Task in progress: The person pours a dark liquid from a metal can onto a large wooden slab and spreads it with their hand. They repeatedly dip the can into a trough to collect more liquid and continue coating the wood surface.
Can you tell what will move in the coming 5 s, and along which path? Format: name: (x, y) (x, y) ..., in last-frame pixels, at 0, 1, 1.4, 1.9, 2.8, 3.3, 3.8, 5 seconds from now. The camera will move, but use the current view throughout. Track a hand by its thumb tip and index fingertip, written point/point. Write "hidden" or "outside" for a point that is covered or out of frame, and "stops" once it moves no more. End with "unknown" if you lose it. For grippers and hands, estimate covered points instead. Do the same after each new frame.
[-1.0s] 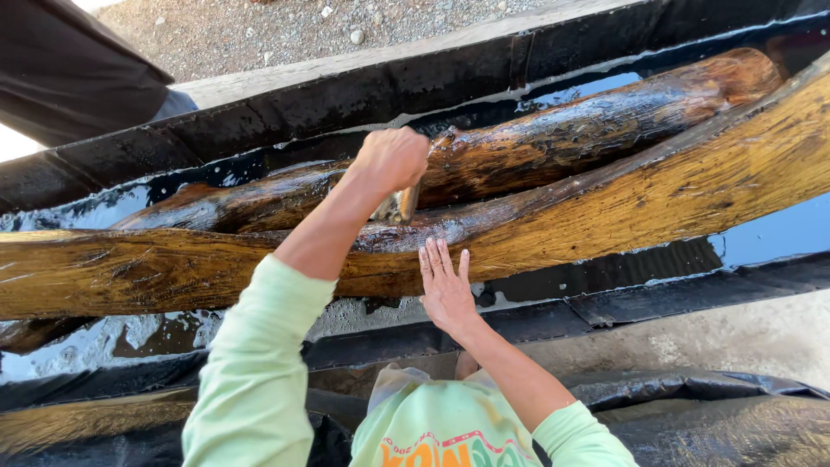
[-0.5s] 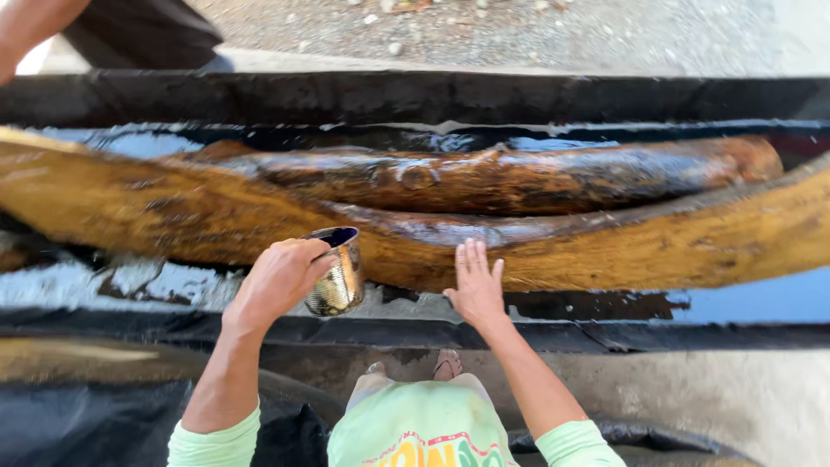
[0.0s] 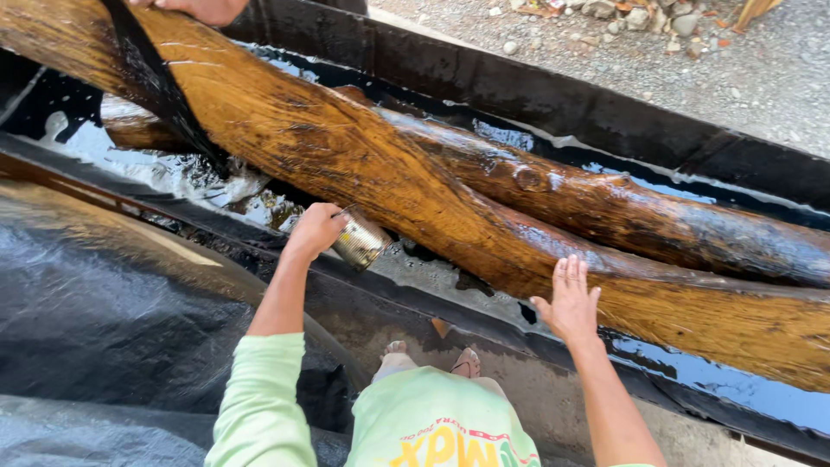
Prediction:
shiny metal can: (359, 240) (342, 233) (325, 229) (292, 213) (355, 194) (418, 227) (450, 258) (314, 227)
left hand: (351, 214)/(344, 214) (338, 212)/(327, 220) (320, 206)/(308, 209) (294, 188)/(299, 192) (378, 166)/(370, 169) (443, 196)/(435, 205) (481, 235)/(478, 236) (307, 201)/(309, 203)
right hand: (529, 296)/(562, 252) (525, 293)/(561, 250) (527, 294)/(561, 251) (526, 293)/(562, 252) (523, 293)/(561, 251) (500, 287)/(542, 246) (500, 280)/(497, 243) (425, 181)/(392, 151)

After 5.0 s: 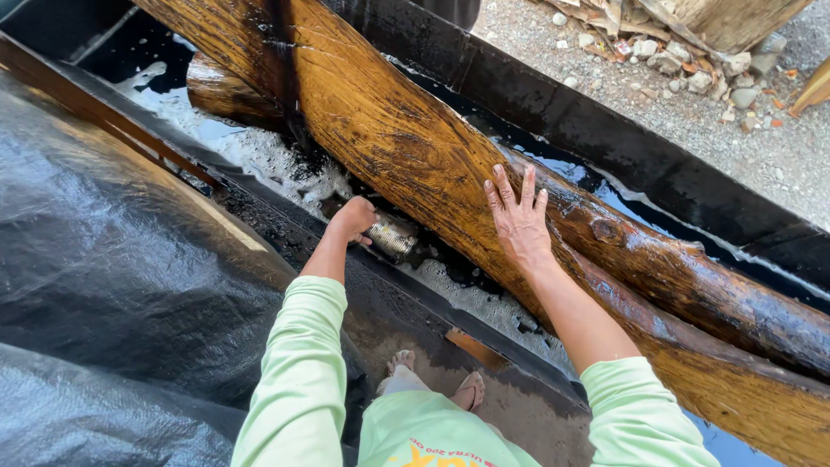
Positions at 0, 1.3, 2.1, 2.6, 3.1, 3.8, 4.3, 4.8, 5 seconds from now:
shiny metal can: (390, 237) (336, 184) (424, 183) (460, 218) (505, 263) (574, 344) (549, 338) (399, 252) (397, 241)
left hand: (390, 210)/(389, 212) (338, 165)/(334, 168) (449, 151)/(442, 157) (491, 191)/(485, 194) (540, 243)/(531, 243) (617, 337)/(600, 330) (576, 326)/(563, 317) (393, 233)/(388, 241) (392, 222)/(388, 226)
right hand: (513, 216)/(487, 179) (512, 221)/(486, 183) (512, 222)/(484, 183) (523, 261)/(511, 225) (557, 305)/(548, 270) (638, 380)/(635, 340) (617, 389)/(649, 353) (600, 382)/(643, 362) (592, 372)/(634, 348)

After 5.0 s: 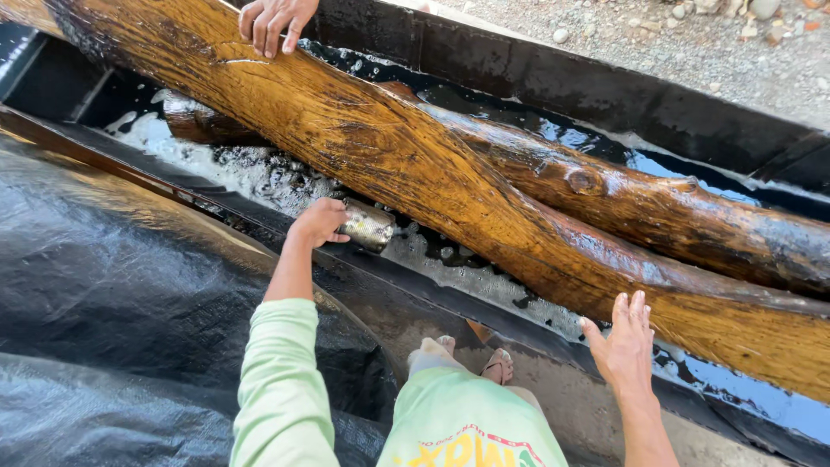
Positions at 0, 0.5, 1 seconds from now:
left hand: (359, 208)/(357, 213) (372, 201)/(371, 197) (358, 200)/(360, 194)
right hand: (583, 324)/(625, 294) (573, 331)/(617, 305) (561, 328)/(603, 302)

